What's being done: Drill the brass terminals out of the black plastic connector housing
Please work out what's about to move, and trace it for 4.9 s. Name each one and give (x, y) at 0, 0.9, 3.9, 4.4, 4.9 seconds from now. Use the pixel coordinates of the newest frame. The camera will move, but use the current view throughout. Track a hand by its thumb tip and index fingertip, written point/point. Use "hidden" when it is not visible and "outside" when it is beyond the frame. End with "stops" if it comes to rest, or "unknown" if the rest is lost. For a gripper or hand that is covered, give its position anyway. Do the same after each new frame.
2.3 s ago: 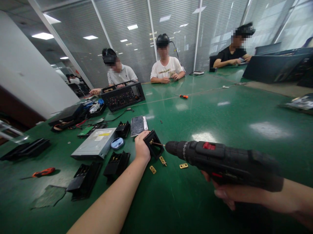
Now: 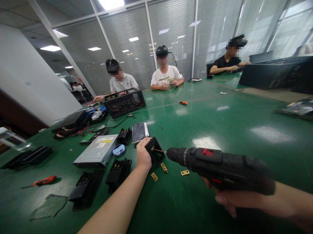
right hand: (216, 203)/(205, 191) (215, 202)/(205, 193) (212, 209)/(204, 189) (213, 207)/(201, 192) (215, 206)/(205, 190)

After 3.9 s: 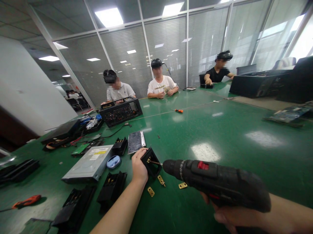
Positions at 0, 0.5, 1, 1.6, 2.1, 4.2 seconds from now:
black cordless drill: (218, 184) (218, 184) (219, 183) (216, 182) (218, 182) (219, 174)
right hand: (214, 228)/(204, 204) (214, 225)/(201, 208) (216, 224)/(205, 205) (215, 224)/(202, 208) (216, 224)/(203, 207) (214, 206)/(204, 201)

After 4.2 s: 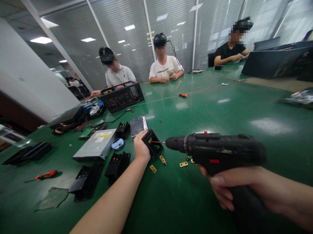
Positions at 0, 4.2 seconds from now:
black cordless drill: (219, 153) (220, 162)
right hand: (212, 181)/(202, 177) (218, 205)/(201, 183)

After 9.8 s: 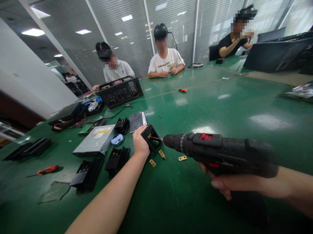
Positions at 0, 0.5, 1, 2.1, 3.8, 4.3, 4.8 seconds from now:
right hand: (210, 189)/(205, 172) (212, 191)/(203, 175) (208, 188)/(202, 176) (213, 194)/(204, 177) (215, 189)/(201, 178) (215, 191)/(204, 177) (215, 191)/(203, 176)

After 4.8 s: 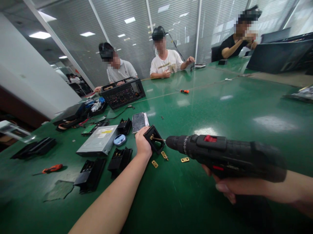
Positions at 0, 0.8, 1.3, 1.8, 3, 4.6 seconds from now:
right hand: (218, 194)/(206, 178) (218, 195)/(203, 178) (217, 194)/(203, 179) (216, 195)/(202, 180) (214, 190)/(202, 179) (219, 202)/(206, 179)

